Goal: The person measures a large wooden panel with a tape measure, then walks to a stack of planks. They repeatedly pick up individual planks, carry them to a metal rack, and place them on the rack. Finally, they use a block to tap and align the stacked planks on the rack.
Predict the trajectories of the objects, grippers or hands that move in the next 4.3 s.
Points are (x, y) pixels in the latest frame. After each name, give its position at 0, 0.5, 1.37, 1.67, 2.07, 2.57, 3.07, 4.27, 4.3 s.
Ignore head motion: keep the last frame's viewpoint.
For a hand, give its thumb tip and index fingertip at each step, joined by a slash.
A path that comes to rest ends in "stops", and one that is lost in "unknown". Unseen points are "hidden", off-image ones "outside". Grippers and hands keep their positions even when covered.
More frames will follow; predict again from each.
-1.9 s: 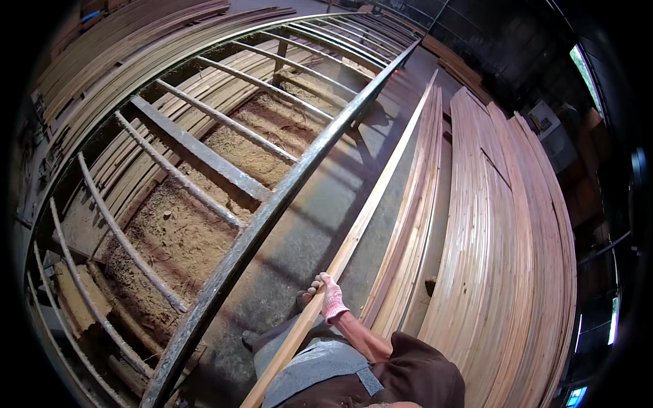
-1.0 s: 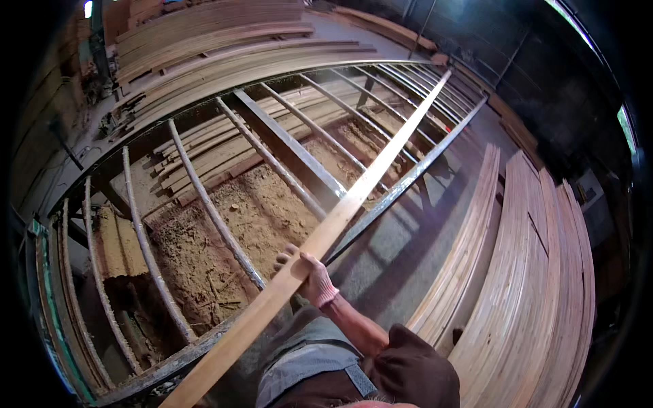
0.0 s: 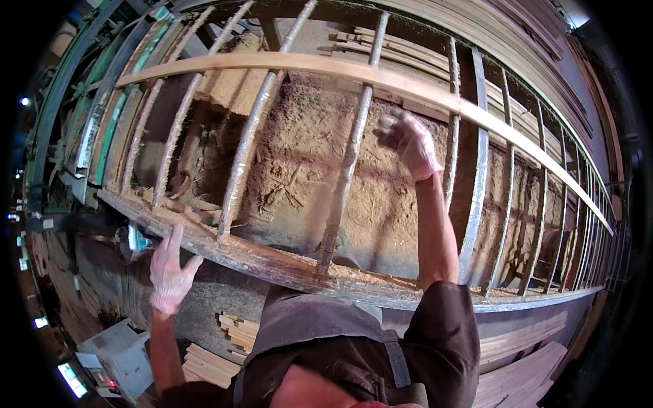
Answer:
left hand: (196, 260)/(177, 225) (237, 323)/(237, 325) (238, 322)/(244, 319) (231, 340)/(233, 334) (225, 345)/(233, 340) (220, 336)/(225, 330) (192, 375)/(195, 369) outside outside
right hand: (410, 115)/(395, 112) (467, 182)/(461, 175) (255, 196)/(255, 185) (167, 257)/(165, 251) (139, 271)/(141, 268) (145, 325)/(148, 324) (138, 319)/(138, 317) (171, 405)/(172, 402) outside/(175, 406)

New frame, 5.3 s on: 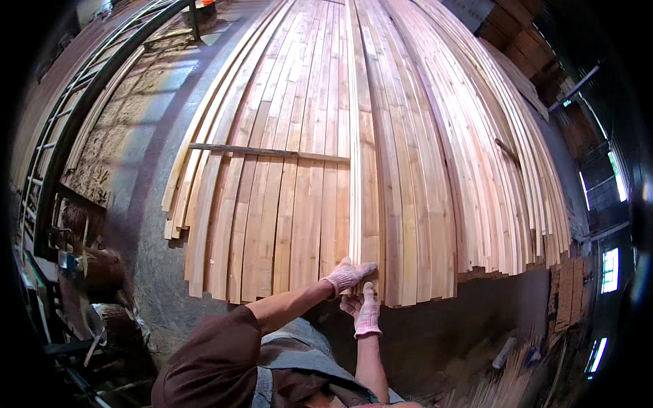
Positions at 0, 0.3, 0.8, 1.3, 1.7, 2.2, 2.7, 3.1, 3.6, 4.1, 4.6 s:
bundle of long wooden planks: (363, 143) (339, 134) (280, 177) (209, 193) (173, 157) (140, 145) (113, 118) (103, 92) (125, 96) (141, 80) (191, 58)
left hand: (375, 271)/(363, 266) (336, 283)/(329, 287) (225, 377)/(225, 363) (123, 373)/(131, 361) (75, 264)/(88, 263) (36, 249)/(47, 248) (37, 167)/(44, 163) (35, 153)/(37, 142) (46, 166)/(46, 150) (76, 110)/(77, 106) (150, 45)/(151, 49)
right hand: (369, 284)/(357, 288) (373, 286)/(350, 286) (254, 220)/(244, 221) (141, 246)/(146, 244) (94, 240)/(99, 240) (93, 131)/(98, 137) (55, 144)/(58, 146) (50, 127)/(50, 129) (105, 85)/(104, 91) (119, 75)/(120, 81) (161, 43)/(160, 53)

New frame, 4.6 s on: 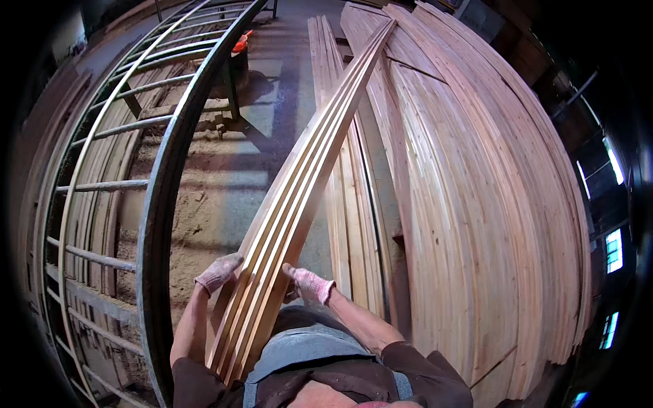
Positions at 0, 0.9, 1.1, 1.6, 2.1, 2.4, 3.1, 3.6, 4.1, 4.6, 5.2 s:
bundle of long wooden planks: (289, 209) (324, 121) (324, 110) (325, 106) (341, 89) (345, 78) (332, 56) (267, 27) (215, 27) (185, 44) (155, 99)
left hand: (242, 261)/(239, 256) (252, 230)/(250, 241) (270, 202)/(269, 203) (284, 204)/(273, 203) (307, 149)/(297, 158) (331, 113)/(316, 124) (287, 131)/(268, 133) (207, 106)/(196, 103) (160, 96)/(148, 103) (146, 105)/(135, 114) (161, 109)/(147, 116)
right hand: (286, 263)/(280, 274) (303, 158)/(307, 173) (298, 149)/(307, 167) (323, 129)/(315, 140) (351, 90)/(344, 98) (354, 84)/(346, 92) (342, 59)/(333, 70) (284, 31)/(277, 39) (229, 24)/(222, 33) (200, 37)/(195, 46) (169, 65)/(161, 61)

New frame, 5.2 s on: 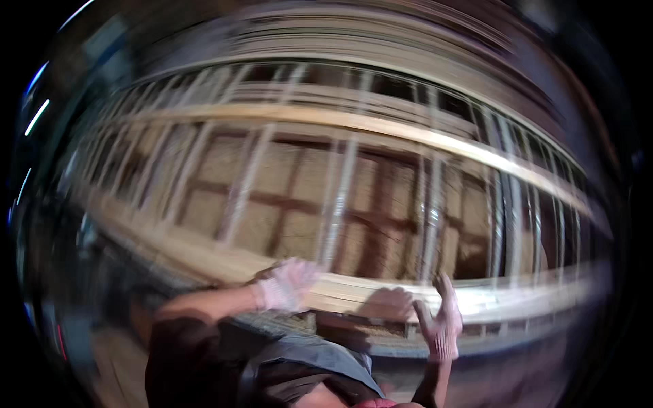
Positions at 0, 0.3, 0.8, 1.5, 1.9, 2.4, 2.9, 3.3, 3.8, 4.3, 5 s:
bundle of long wooden planks: (337, 294) (246, 272) (240, 289) (393, 326) (404, 330) (398, 330) (403, 330) (399, 329) (414, 325) (393, 332) (397, 321)
left hand: (317, 304)/(319, 272) (309, 312)/(326, 267) (322, 336)/(324, 291) (297, 339)/(302, 292) (289, 337)/(301, 293) (275, 293)/(271, 267) (267, 287)/(264, 289) (262, 274)/(260, 274) (267, 289)/(259, 289) (270, 275)/(269, 268) (271, 305)/(266, 291)
right hand: (416, 304)/(442, 275) (369, 318)/(369, 273) (378, 333)/(380, 293) (354, 304)/(368, 290) (362, 315)/(378, 303) (357, 310)/(371, 296) (360, 323)/(372, 310) (352, 315)/(360, 300) (365, 321)/(376, 309) (352, 304)/(364, 286) (346, 312)/(349, 306)

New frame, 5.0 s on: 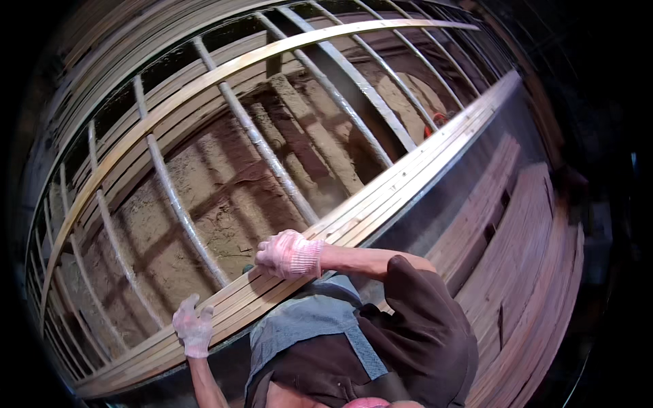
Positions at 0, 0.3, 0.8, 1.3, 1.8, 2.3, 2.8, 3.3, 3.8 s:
bundle of long wooden planks: (321, 245) (183, 330) (106, 261) (106, 261) (106, 261) (106, 261) (71, 364) hidden hidden
left hand: (212, 310)/(199, 302) (227, 299)/(207, 287) (199, 367)/(182, 357) (184, 402)/(185, 397) outside outside outside unknown
right hand: (263, 272)/(264, 264) (253, 272)/(260, 257) (185, 293)/(183, 275) (106, 352)/(87, 329) (106, 360)/(87, 335) (80, 371)/(72, 359) (71, 365)/(72, 356) unknown

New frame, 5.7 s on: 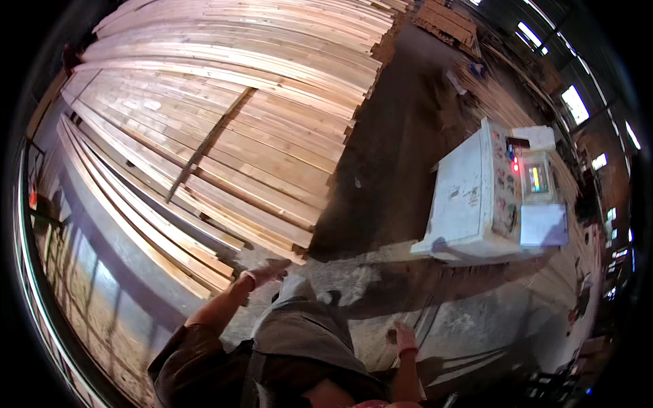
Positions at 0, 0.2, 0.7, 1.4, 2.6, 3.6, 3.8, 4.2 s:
long tan wooden plank: (235, 79) (235, 79) (273, 85) (256, 89) (237, 81) stops
left hand: (288, 262)/(287, 266) (298, 208)/(299, 217) (342, 111)/(340, 126) (335, 111)/(337, 119) (342, 64)/(322, 56) (350, 63)/(336, 52) stops
right hand: (391, 327)/(389, 328) (393, 231)/(392, 235) (426, 213)/(425, 210) (423, 130)/(423, 133) (369, 76)/(373, 85) (372, 70)/(377, 75) stops

